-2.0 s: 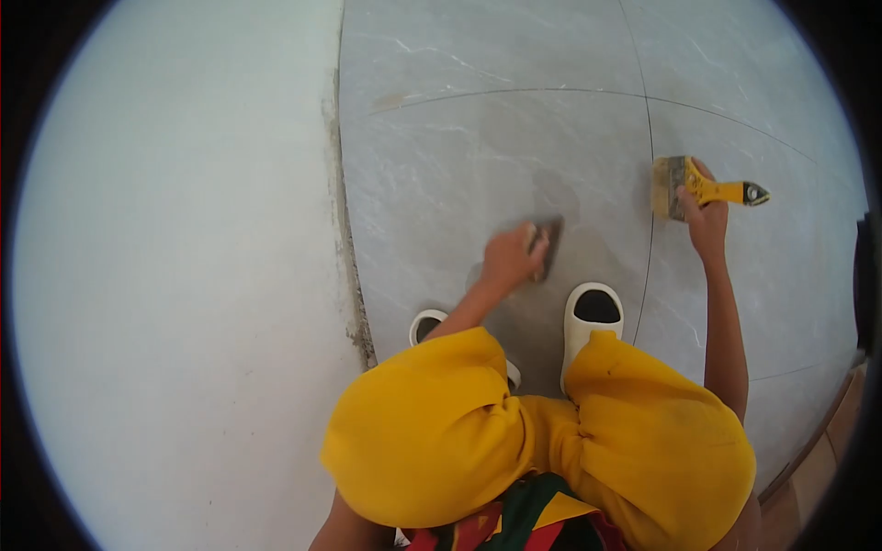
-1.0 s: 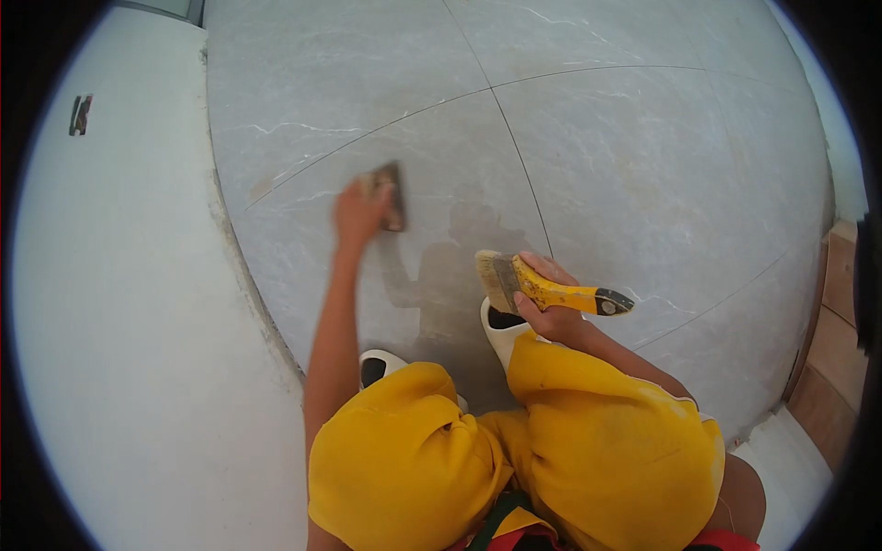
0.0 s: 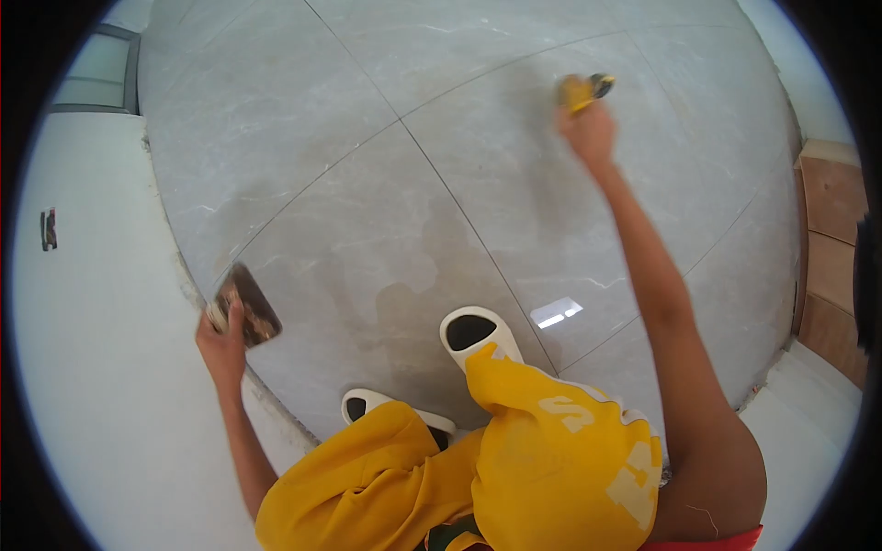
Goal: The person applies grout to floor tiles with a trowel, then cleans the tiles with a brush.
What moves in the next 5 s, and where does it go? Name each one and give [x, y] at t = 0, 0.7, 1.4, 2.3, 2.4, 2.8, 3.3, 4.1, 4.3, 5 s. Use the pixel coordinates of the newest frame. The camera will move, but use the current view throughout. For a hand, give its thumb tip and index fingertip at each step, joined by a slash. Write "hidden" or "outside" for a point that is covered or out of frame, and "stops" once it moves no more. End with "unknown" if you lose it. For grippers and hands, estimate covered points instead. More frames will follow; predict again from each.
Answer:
metal trowel with pale handle: [245, 306] [441, 179] [531, 159] [272, 44] [215, 109] [218, 195] [289, 158] [516, 247] [559, 297] [595, 342]
wide yellow-handled brush: [582, 91] [687, 218] [623, 310] [696, 153] [686, 165] [666, 274] [594, 329] [641, 399] [620, 416] [620, 414]
left hand: [234, 300]/[232, 306] [443, 172]/[425, 169] [534, 149]/[511, 148] [277, 17]/[258, 1] [207, 73]/[189, 63] [214, 173]/[193, 157] [292, 144]/[269, 144] [515, 240]/[503, 238] [555, 294]/[549, 288] [560, 207]/[557, 191]
right hand: [559, 107]/[575, 99] [674, 215]/[688, 195] [608, 311]/[624, 285] [691, 166]/[699, 155] [681, 177]/[684, 173] [658, 275]/[657, 275] [585, 334]/[598, 314] [641, 401]/[639, 400] [622, 411]/[634, 419] [601, 357]/[602, 358]

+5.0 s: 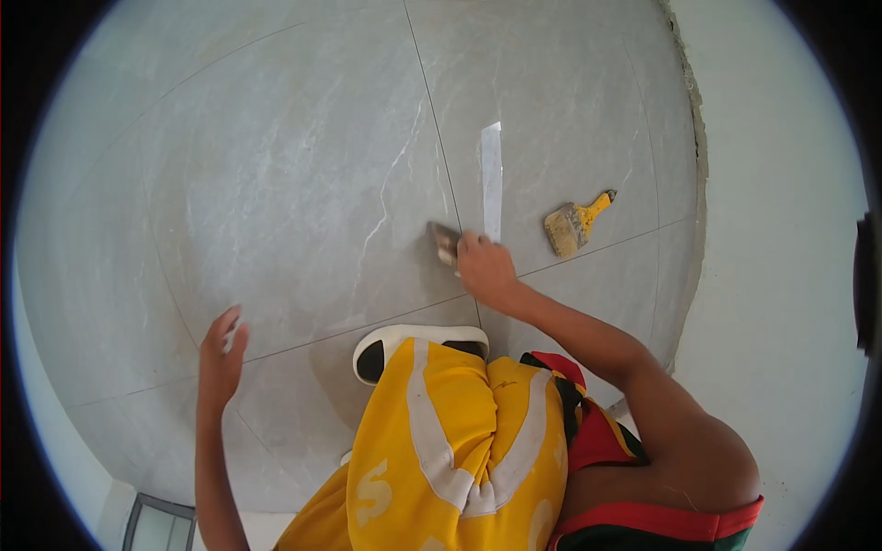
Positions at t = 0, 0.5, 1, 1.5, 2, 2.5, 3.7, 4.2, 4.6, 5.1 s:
metal trowel with pale handle: [446, 244] [480, 112] [462, 213] [451, 214] [463, 104] [462, 84] [233, 319] [184, 450] [217, 460] [258, 508]
wide yellow-handled brush: [576, 223] [576, 223] [576, 223] [576, 223] [576, 223] [576, 223] hidden [582, 258] [436, 396] [246, 524]
left hand: [242, 327]/[236, 310] [226, 419]/[216, 397] [218, 420]/[208, 401] [208, 417]/[199, 397] [213, 476]/[200, 461] [221, 509]/[213, 496] [236, 462]/[220, 425] [179, 454]/[193, 438] [210, 469]/[213, 442] [262, 520]/[248, 495]
right hand: [471, 241]/[475, 237] [492, 128]/[500, 126] [466, 243]/[473, 235] [470, 222]/[473, 216] [476, 115]/[479, 116] [482, 92]/[485, 87] [249, 329]/[236, 309] [549, 247]/[592, 235] [441, 266]/[452, 233] [246, 526]/[233, 523]

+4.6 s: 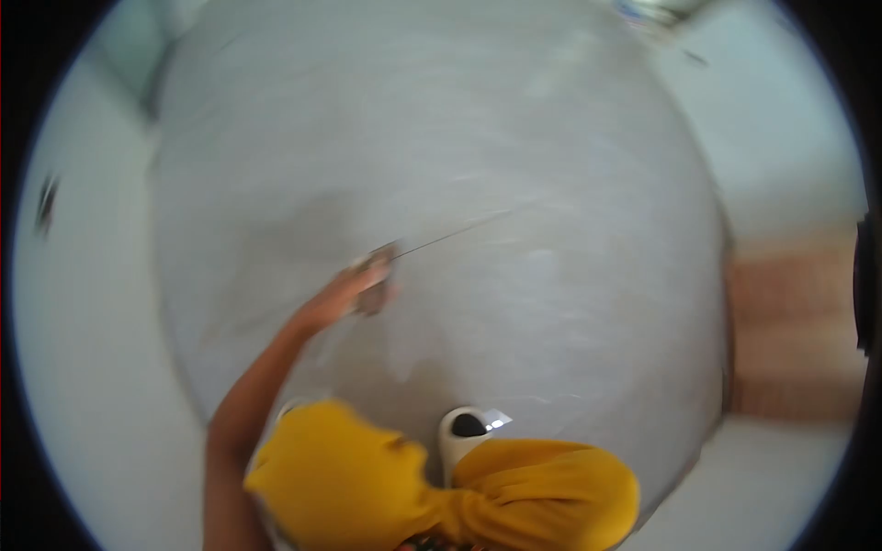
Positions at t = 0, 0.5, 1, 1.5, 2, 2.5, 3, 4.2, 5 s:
metal trowel with pale handle: [376, 277] [285, 319] [194, 476] [202, 479] [197, 482] [189, 471] [175, 391] [171, 304] [220, 306]
wide yellow-handled brush: [509, 483] [318, 320] [176, 421] [139, 382] [126, 372] [144, 395] [377, 213] [380, 235] [361, 240]
left hand: [381, 270]/[390, 271] [263, 323]/[303, 305] [185, 483]/[201, 459] [198, 482]/[207, 463] [193, 481]/[199, 465] [185, 474]/[192, 469] [172, 388]/[166, 394] [168, 308]/[160, 296] [215, 317]/[208, 302]
right hand: [542, 444]/[552, 440] [315, 324]/[291, 287] [199, 428]/[183, 412] [160, 378]/[158, 372] [147, 377]/[153, 362] [165, 402]/[151, 386] [357, 217]/[361, 187] [375, 231]/[381, 220] [359, 236]/[368, 218]

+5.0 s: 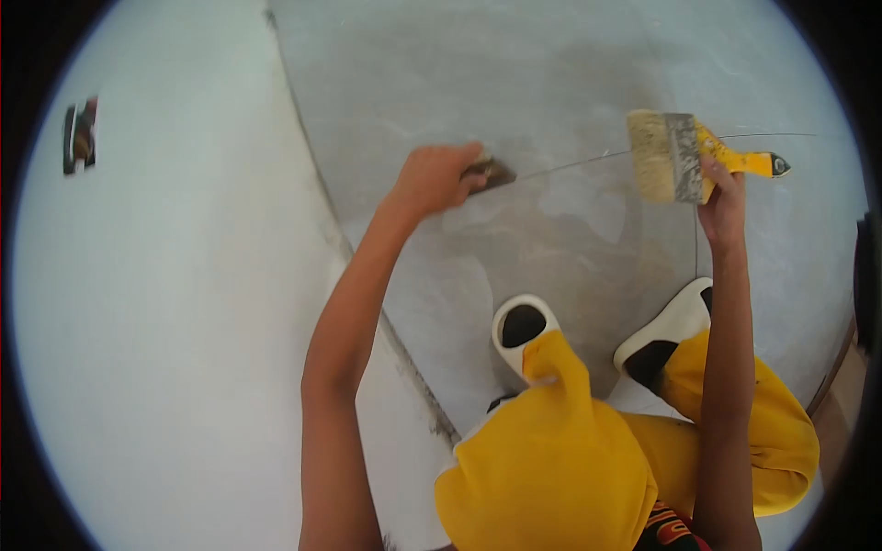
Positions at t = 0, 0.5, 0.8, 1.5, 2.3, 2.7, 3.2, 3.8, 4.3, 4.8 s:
metal trowel with pale handle: [487, 175] [424, 181] [322, 149] [583, 201] [456, 167] [540, 161] [355, 152] [547, 153] [599, 121] [599, 124]
wide yellow-handled brush: [697, 157] [680, 162] [394, 283] [729, 178] [772, 194] [752, 199] [753, 205] [725, 196] [738, 211] [725, 211]
left hand: [479, 188]/[464, 168] [426, 181]/[405, 173] [320, 134]/[301, 145] [575, 201]/[553, 196] [465, 159]/[438, 156] [537, 169]/[524, 147] [370, 137]/[348, 128] [553, 151]/[532, 127] [607, 121]/[596, 100] [601, 125]/[591, 102]
right hand: [706, 158]/[696, 130] [680, 161]/[677, 139] [403, 297]/[398, 275] [717, 171]/[722, 169] [761, 188]/[761, 175] [742, 196]/[744, 174] [742, 201]/[747, 182] [716, 194]/[715, 184] [725, 218]/[724, 205] [715, 217]/[715, 204]

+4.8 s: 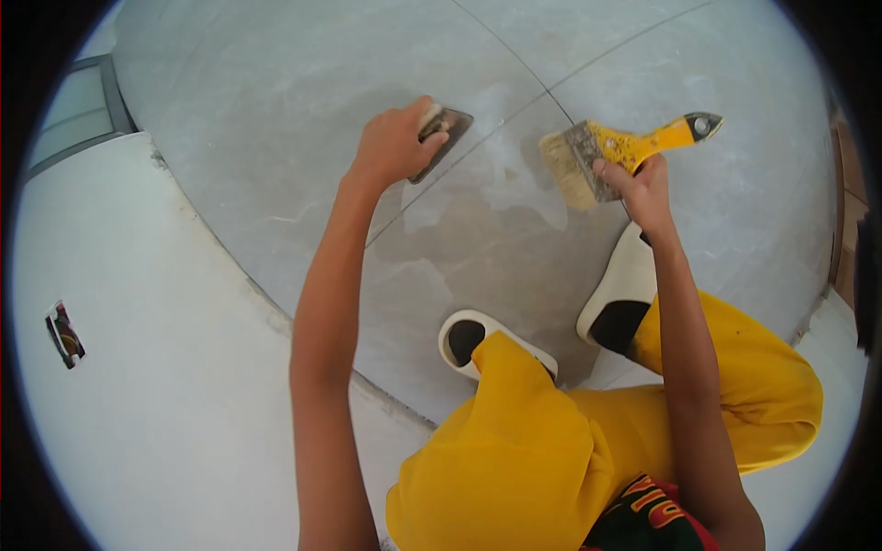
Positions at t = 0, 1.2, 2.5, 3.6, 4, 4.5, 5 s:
metal trowel with pale handle: [441, 139] [488, 113] [357, 135] [493, 149] [324, 262] [318, 312] [432, 221]
wide yellow-handled brush: [613, 154] [591, 168] [528, 212] [659, 108] [517, 174] [646, 46] [657, 88]
left hand: [442, 139]/[425, 123] [479, 119]/[467, 103] [365, 125]/[345, 122] [497, 139]/[479, 135] [315, 252]/[309, 264] [318, 307]/[309, 314] [440, 224]/[425, 224]
right hand: [601, 168]/[600, 151] [576, 185]/[578, 170] [506, 226]/[507, 214] [644, 108]/[649, 113] [479, 192]/[484, 164] [629, 55]/[649, 59] [640, 89]/[649, 61]

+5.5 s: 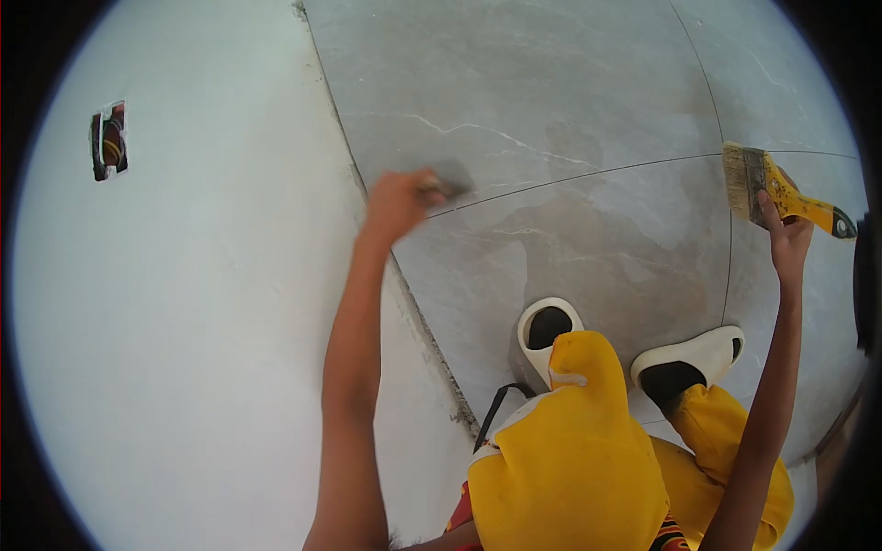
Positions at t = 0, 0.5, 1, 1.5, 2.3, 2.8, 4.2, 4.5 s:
metal trowel with pale handle: [445, 185] [445, 203] [391, 215] [523, 106] [361, 175] [680, 119] [607, 95] [700, 112]
wide yellow-handled brush: [776, 194] [769, 200] [769, 205] [769, 205] [769, 204] [778, 202] [817, 182] [829, 235]
left hand: [448, 196]/[436, 186] [443, 211]/[414, 218] [381, 209]/[371, 212] [525, 94]/[503, 98] [351, 168]/[338, 173] [676, 109]/[654, 97] [614, 84]/[594, 69] [704, 108]/[692, 91]
right hand: [764, 194]/[772, 172] [756, 206]/[765, 182] [759, 207]/[766, 185] [759, 205]/[767, 182] [760, 209]/[764, 188] [767, 204]/[771, 182] [809, 183]/[818, 189] [821, 232]/[831, 217]

